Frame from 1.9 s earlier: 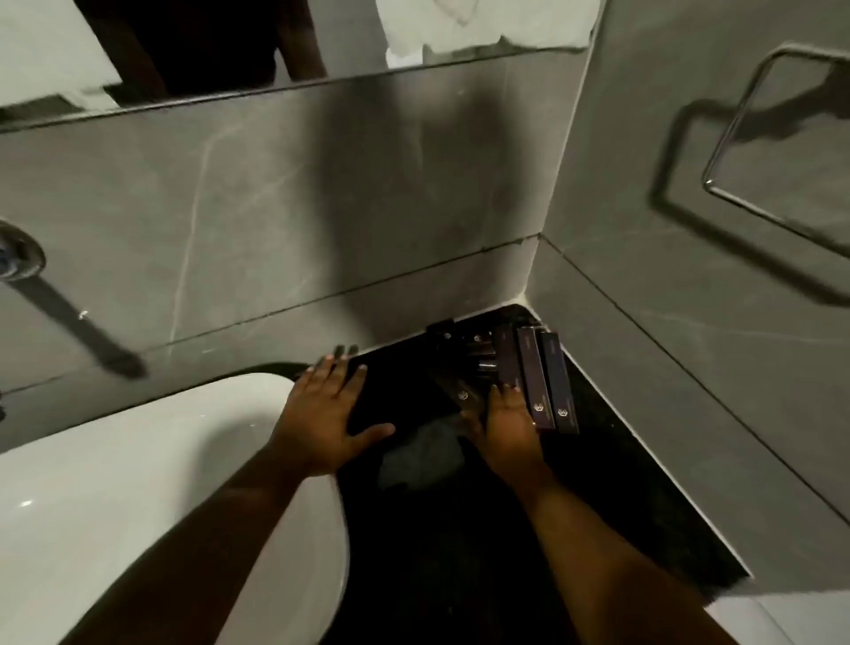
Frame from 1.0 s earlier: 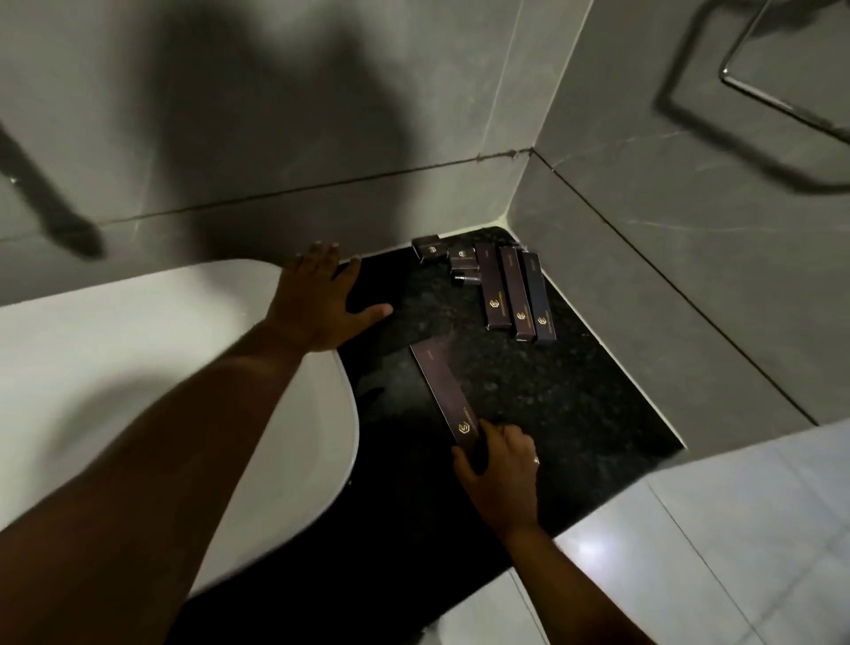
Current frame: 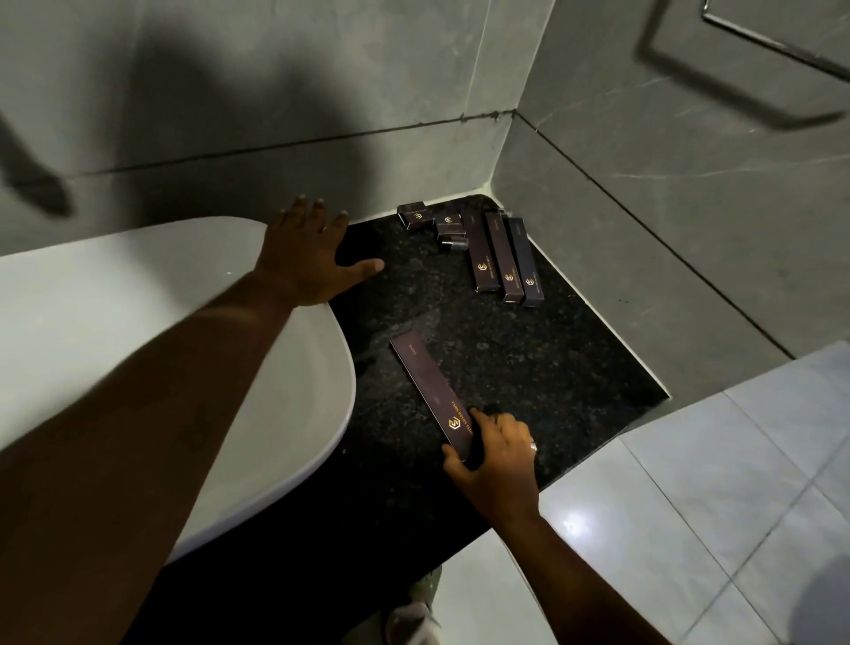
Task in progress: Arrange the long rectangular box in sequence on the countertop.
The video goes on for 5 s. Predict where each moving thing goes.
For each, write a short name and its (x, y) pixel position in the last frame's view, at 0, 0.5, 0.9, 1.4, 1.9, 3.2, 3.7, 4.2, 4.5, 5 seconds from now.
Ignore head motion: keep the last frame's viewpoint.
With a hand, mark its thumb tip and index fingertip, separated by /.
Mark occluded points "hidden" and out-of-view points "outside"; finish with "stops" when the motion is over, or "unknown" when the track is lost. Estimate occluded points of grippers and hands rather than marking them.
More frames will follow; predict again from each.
medium long maroon box: (479, 251) (479, 251) (481, 248) (506, 307) (483, 359) (481, 364) stops
narrow long maroon box: (503, 257) (503, 257) (503, 257) (503, 257) (503, 257) (503, 257) (503, 257) (517, 268) (526, 320) (526, 333)
right hand: (446, 449)/(473, 415) (474, 352)/(493, 339) (465, 284)/(495, 274) (507, 348)/(532, 343) (499, 408)/(521, 386) (495, 413)/(522, 388) (520, 313)/(551, 302) (533, 312)/(550, 299) (546, 371)/(564, 348) (544, 385)/(565, 362)

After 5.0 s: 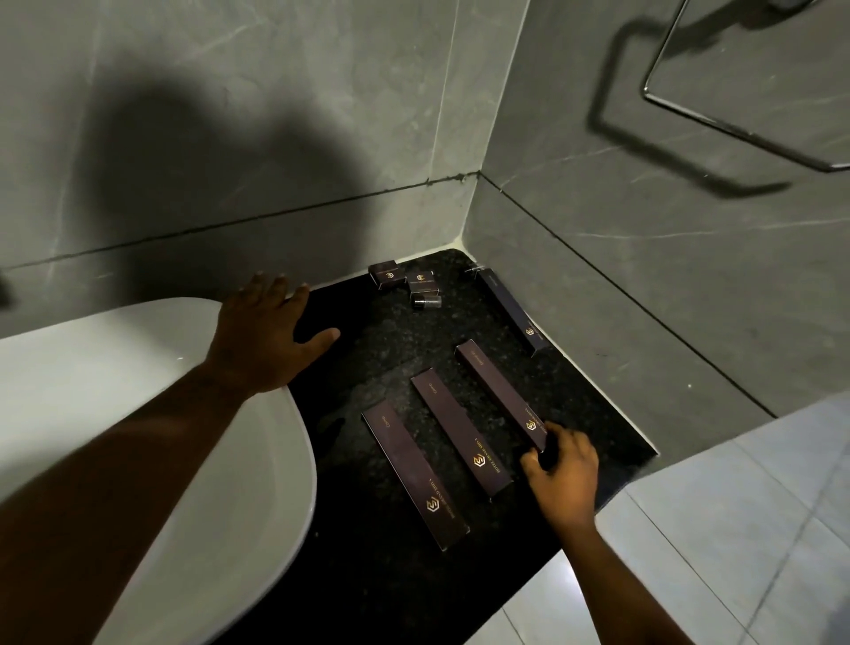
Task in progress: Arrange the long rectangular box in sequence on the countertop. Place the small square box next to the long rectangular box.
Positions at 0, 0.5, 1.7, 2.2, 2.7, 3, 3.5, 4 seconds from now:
long dark navy box: (513, 311) (513, 311) (552, 370) (548, 370) stops
right hand: (527, 451)/(547, 425) (551, 432)/(566, 414) (573, 420)/(591, 401) (571, 419)/(590, 399) (570, 417)/(589, 396) (556, 384)/(589, 364) (418, 284)/(431, 267) (371, 281)/(382, 265)

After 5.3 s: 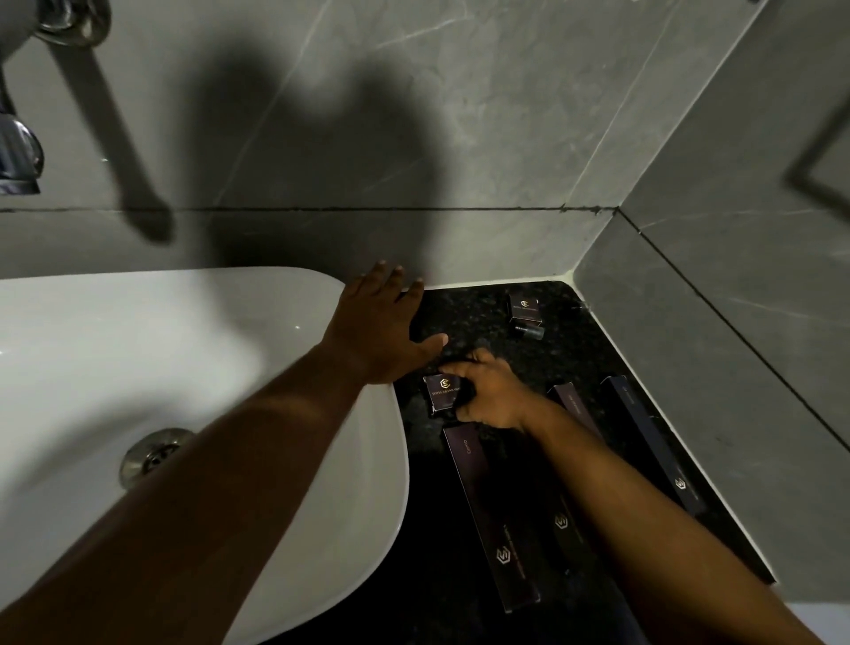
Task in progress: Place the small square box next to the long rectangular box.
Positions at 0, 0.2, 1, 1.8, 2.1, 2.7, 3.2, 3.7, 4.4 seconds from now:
small square maroon box: (526, 310) (526, 310) (511, 298) (500, 377) stops
small clear bottle with dark cap: (530, 330) (530, 330) (530, 330) (530, 330) (530, 330) (542, 326) (556, 363) (549, 366) (549, 366)
small clear bottle with dark cap: (579, 306) (579, 306) (579, 306) (579, 306) (579, 306) (579, 306) (579, 306) (582, 310) (607, 353)
right hand: (459, 418)/(442, 366) (458, 418)/(445, 362) (496, 303)/(529, 305) (491, 387)/(518, 389) (550, 333)/(558, 321) (533, 340)/(536, 328) (553, 372)/(560, 354) (581, 312)/(579, 287) (615, 349)/(617, 345)

